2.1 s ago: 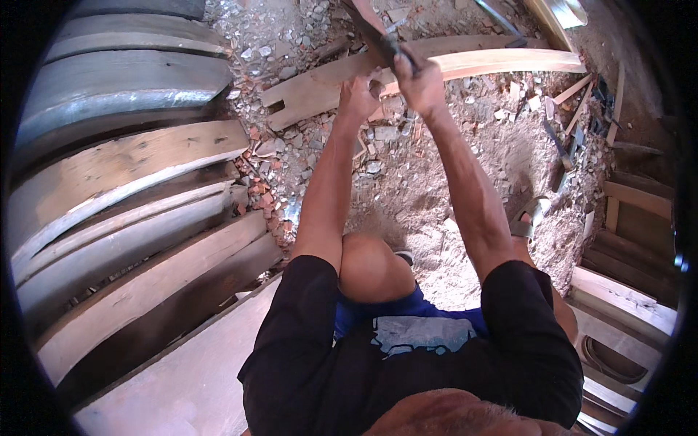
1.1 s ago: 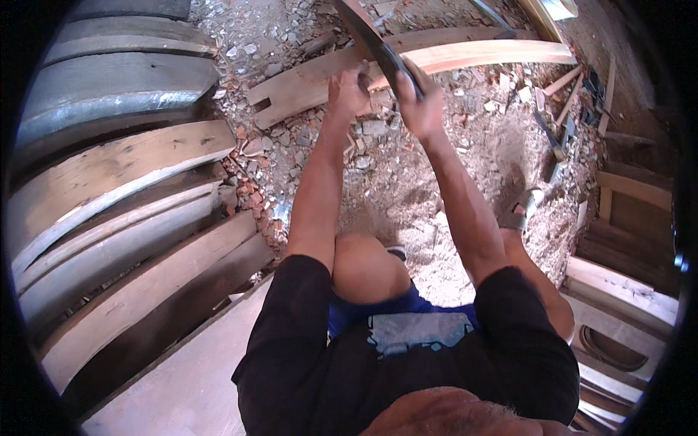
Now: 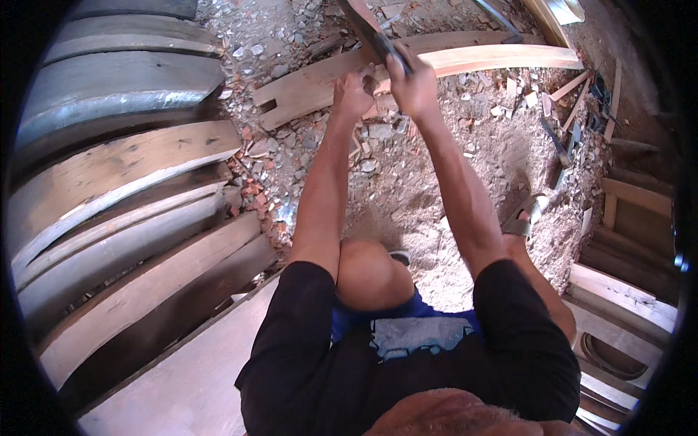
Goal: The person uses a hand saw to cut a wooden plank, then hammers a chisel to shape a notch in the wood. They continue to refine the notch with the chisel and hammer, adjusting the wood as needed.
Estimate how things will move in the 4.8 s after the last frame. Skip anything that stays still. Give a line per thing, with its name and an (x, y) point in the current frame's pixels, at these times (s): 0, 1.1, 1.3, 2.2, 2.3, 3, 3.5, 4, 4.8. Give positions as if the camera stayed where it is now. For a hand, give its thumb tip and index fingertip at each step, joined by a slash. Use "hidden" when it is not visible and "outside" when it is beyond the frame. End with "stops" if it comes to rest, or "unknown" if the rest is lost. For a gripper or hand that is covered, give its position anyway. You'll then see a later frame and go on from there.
hand saw: (374, 36) (385, 54) (419, 128) (388, 57) (413, 110) (417, 123) (420, 129) (422, 137) (385, 52)
right hand: (392, 61)/(396, 48) (414, 99)/(419, 81) (451, 207)/(460, 183) (412, 103)/(417, 86) (444, 177)/(452, 155) (445, 189)/(454, 161) (446, 200)/(456, 174) (448, 212)/(457, 188) (406, 82)/(407, 72)

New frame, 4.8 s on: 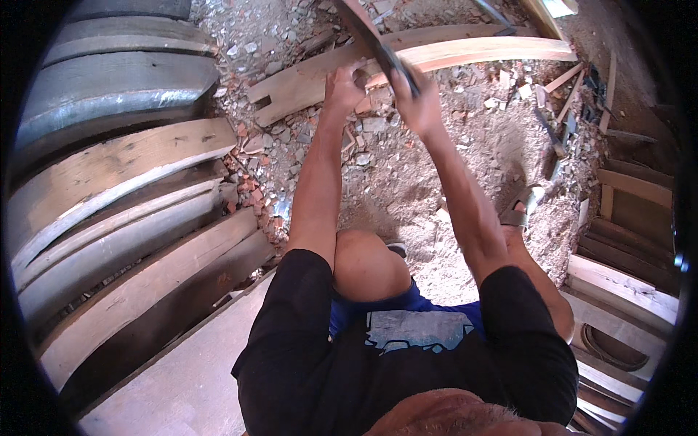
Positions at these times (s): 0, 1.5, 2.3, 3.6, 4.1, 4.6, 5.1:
hand saw: (376, 46) (371, 40) (419, 136) (371, 38) (415, 131) (418, 133) (420, 138)
right hand: (398, 75)/(399, 65) (396, 68)/(398, 59) (448, 206)/(455, 180) (391, 63)/(393, 56) (440, 192)/(448, 166) (446, 202)/(450, 180) (449, 203)/(452, 181)

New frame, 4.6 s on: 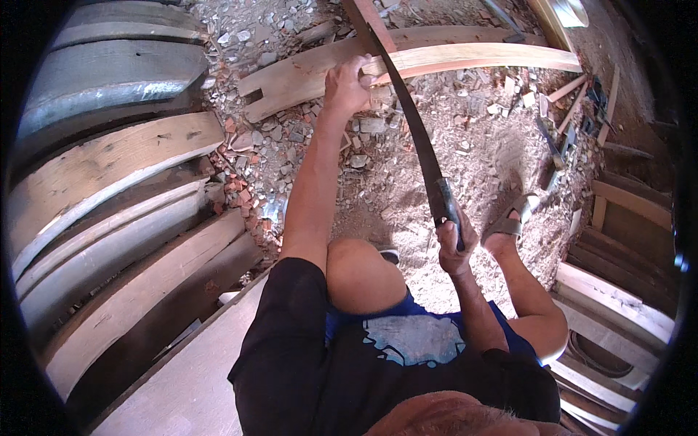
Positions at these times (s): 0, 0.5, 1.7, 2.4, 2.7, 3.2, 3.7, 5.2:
hand saw: (422, 142) (426, 149) (404, 90) (381, 41) (412, 124) (422, 140) (423, 151) (575, 84)
pale curved wooden plank: (469, 56) (471, 54) (470, 55) (474, 56) (467, 56) (471, 56) (472, 56) (452, 55)
right hand: (447, 216)/(452, 193) (450, 219)/(454, 195) (424, 144)/(426, 128) (399, 65)/(399, 64) (437, 179)/(440, 158) (448, 204)/(450, 178) (444, 214)/(451, 190) (596, 105)/(597, 84)

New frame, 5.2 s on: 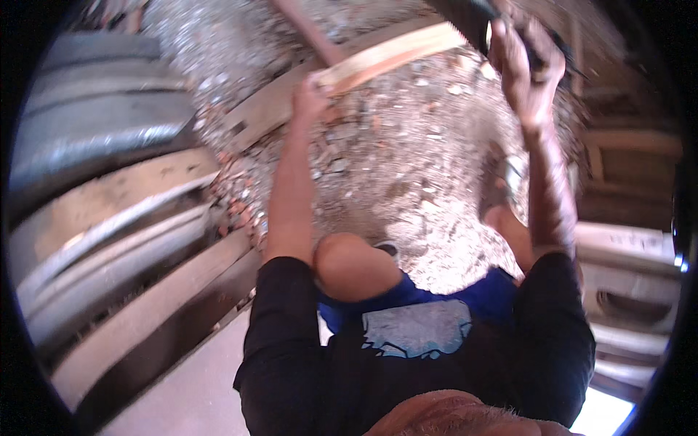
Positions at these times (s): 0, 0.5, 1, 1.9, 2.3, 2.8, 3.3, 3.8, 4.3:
hand saw: (471, 20) (607, 136) (580, 125) (584, 121) stops
pale curved wooden plank: (398, 49) (416, 39) (401, 48) (418, 49) (414, 50) (424, 41) (416, 53) (421, 85) (422, 93)
left hand: (330, 88)/(322, 75) (323, 76)/(308, 76) (308, 83)/(292, 90) (390, 91)/(359, 72) (387, 89)/(357, 71) (385, 84)/(363, 76) (304, 93)/(291, 105) (302, 98)/(305, 103) (304, 98)/(310, 104)
right hand: (496, 27)/(495, 10) (563, 119)/(564, 119) (548, 141)/(551, 137) (510, 118)/(516, 125) (503, 130)/(511, 129) (502, 127)/(504, 126) (504, 76)/(511, 68) (462, 19)/(467, 19) (466, 22)/(471, 25)

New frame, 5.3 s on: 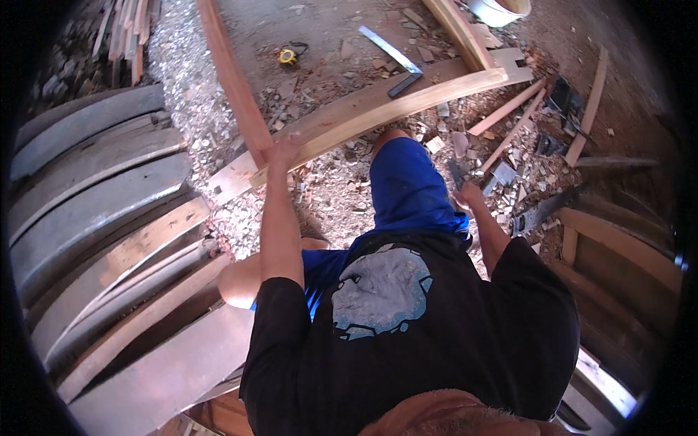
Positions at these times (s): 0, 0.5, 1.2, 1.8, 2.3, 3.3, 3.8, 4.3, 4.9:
pale curved wooden plank: (382, 112) (365, 115) stops
wooden-handled chisel: (459, 183) (467, 155) (311, 146) (223, 183) (229, 203) (215, 207) (218, 206) (214, 216) (216, 210)
dark-handled hatchet (hammer): (494, 183) (493, 184) (493, 184) (498, 178) (257, 101) (139, 245) hidden hidden (147, 269)
left hand: (299, 132)/(295, 136) (407, 160)/(403, 127) (337, 132)/(318, 117) (190, 192)/(194, 189) (203, 211)/(207, 209) (210, 185)/(213, 188) (217, 179)/(217, 184) (213, 187)/(215, 191) (215, 185)/(218, 188)
right hand: (457, 192)/(466, 192) (463, 156)/(464, 158) (479, 149)/(489, 156) (492, 165)/(491, 168) (268, 106)/(277, 81) (127, 235)/(123, 223) unknown

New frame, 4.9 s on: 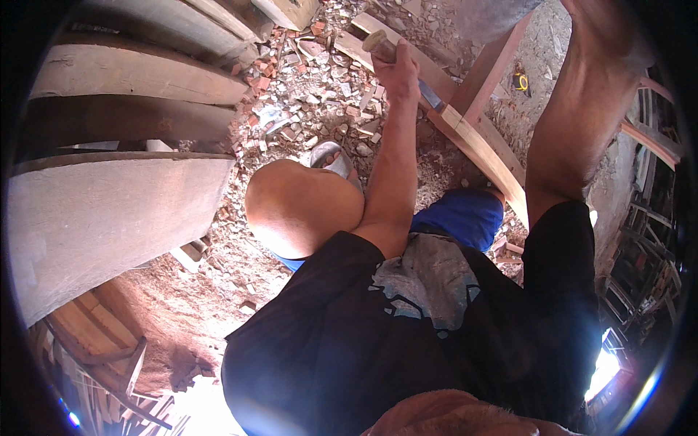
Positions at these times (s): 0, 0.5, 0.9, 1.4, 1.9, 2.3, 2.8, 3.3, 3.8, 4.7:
wooden-handled chisel: (408, 74) (410, 74) (409, 76) (413, 79) (417, 85) (410, 85) (413, 80) (429, 82) (409, 81) (414, 86)
dark-handled hatchet (hammer): (502, 16) (373, 9) (356, 3) outside outside (426, 44) (524, 77) (513, 69) (529, 38) (428, 51)
left hand: (400, 41)/(385, 41) (403, 45)/(386, 43) (400, 46)/(385, 46) (411, 50)/(391, 45) (410, 53)/(394, 52) (393, 48)/(388, 52) (402, 49)/(395, 52) (427, 47)/(421, 45) (394, 48)/(391, 53) (401, 52)/(396, 55)
right hand: outside (382, 6)/outside outside outside (391, 5)/outside (450, 67)/(443, 43) (512, 104)/(513, 75) (505, 94)/(511, 64) (509, 30)/(507, 3) (442, 78)/(443, 57)

